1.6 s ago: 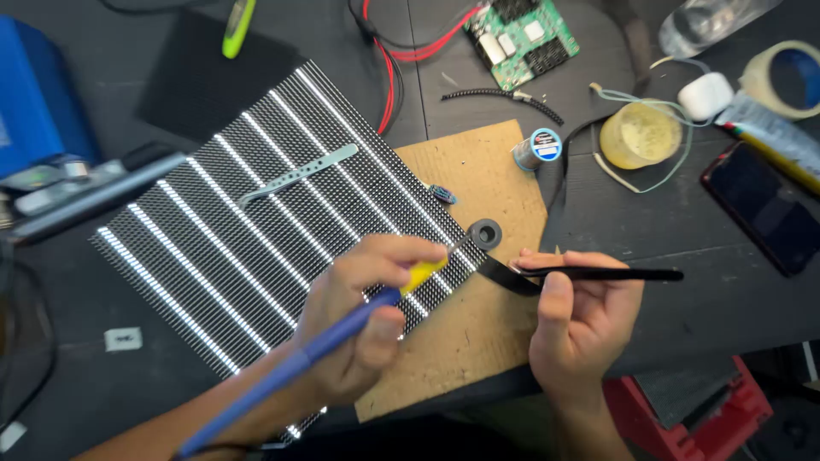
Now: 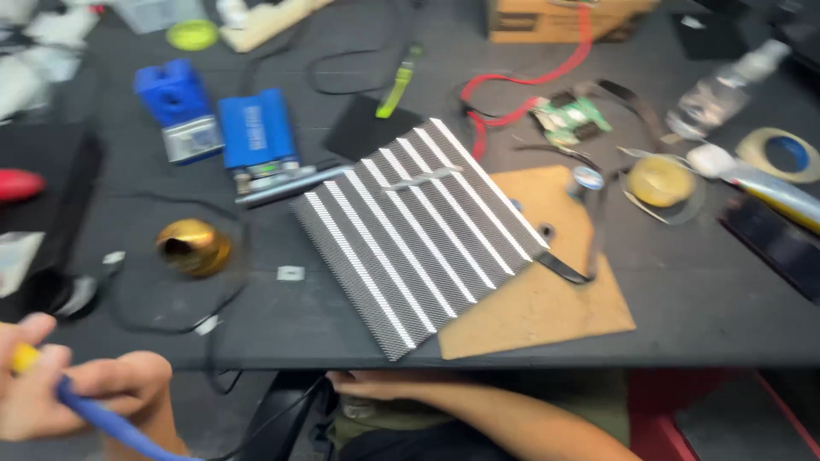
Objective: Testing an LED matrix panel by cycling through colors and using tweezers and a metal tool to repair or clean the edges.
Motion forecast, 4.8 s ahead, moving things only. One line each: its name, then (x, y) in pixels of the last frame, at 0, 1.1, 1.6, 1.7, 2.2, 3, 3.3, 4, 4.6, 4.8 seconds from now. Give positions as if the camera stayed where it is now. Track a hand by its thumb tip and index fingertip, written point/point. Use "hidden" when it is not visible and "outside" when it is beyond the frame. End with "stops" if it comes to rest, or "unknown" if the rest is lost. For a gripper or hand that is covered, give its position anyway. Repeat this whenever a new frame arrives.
blue and yellow soldering iron: (61, 388) (118, 111) (147, 129) (148, 128) hidden hidden hidden hidden hidden hidden
black tweezers: hidden hidden (547, 404) (583, 390) (669, 267) (639, 213) (610, 184) (593, 200) (585, 207) (582, 208)
silver perforated tweezers: (423, 178) (423, 178) (423, 178) (423, 178) (423, 178) (461, 150) (521, 188) (516, 222) (524, 219) (527, 217)
left hand: (75, 374)/(56, 344) (144, 103)/(151, 97) (161, 124)/(161, 107) (135, 126)/(144, 106) (388, 183)/(390, 162) (481, 168)/(486, 157) (540, 183)/(544, 189) (536, 197)/(542, 194) (531, 195)/(534, 206) (531, 193)/(535, 206)

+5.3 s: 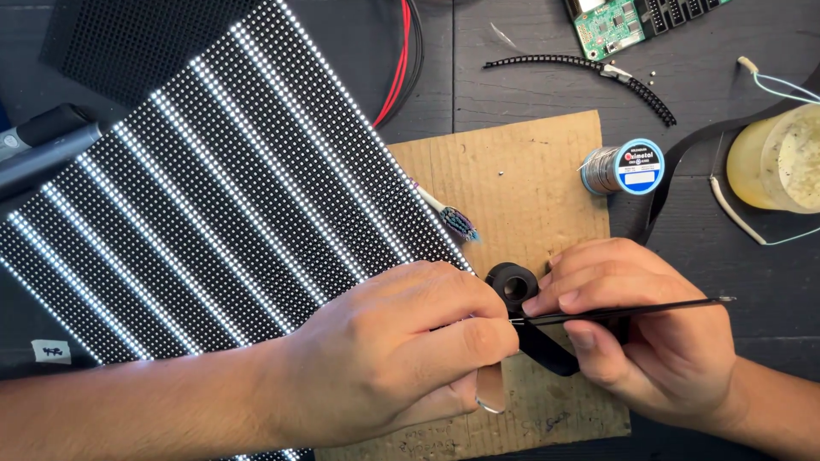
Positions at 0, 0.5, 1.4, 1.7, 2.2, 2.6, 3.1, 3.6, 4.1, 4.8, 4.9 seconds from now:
left hand: (494, 369)/(507, 351) (498, 369)/(502, 363) (501, 372)/(494, 369) (493, 371)/(496, 358) stops

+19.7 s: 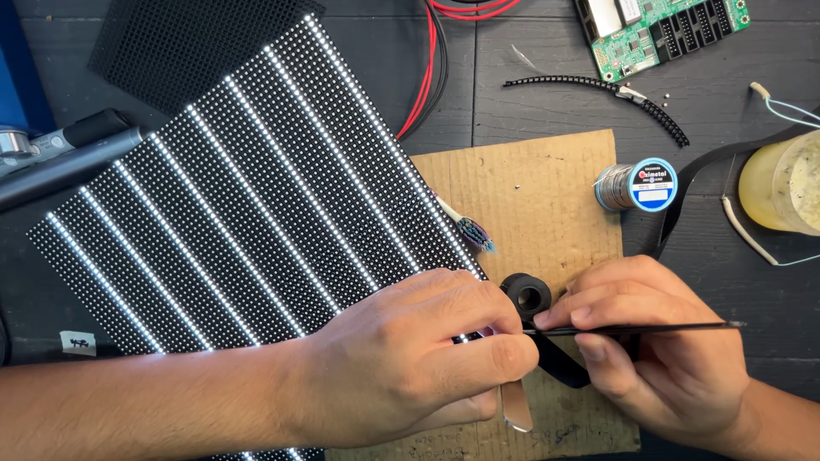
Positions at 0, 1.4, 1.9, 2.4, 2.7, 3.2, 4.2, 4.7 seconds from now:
black tweezers: (637, 329) (661, 298) (613, 269) (558, 269) stops
silver perforated tweezers: (511, 384) (481, 320) (443, 241) (234, 206) (267, 206) (255, 207) (264, 210) (264, 210)
left hand: (508, 379)/(514, 366) (496, 347)/(515, 340) (463, 401)/(496, 347) (202, 271)/(205, 258) (214, 260)/(231, 235) (199, 252)/(216, 227) outside outside
right hand: (589, 337)/(579, 321) (623, 319)/(619, 296) (601, 301)/(626, 273) (626, 295)/(625, 280) (581, 376)/(586, 380) (579, 392)/(584, 379) (568, 142)/(593, 112) (569, 162)/(597, 128)

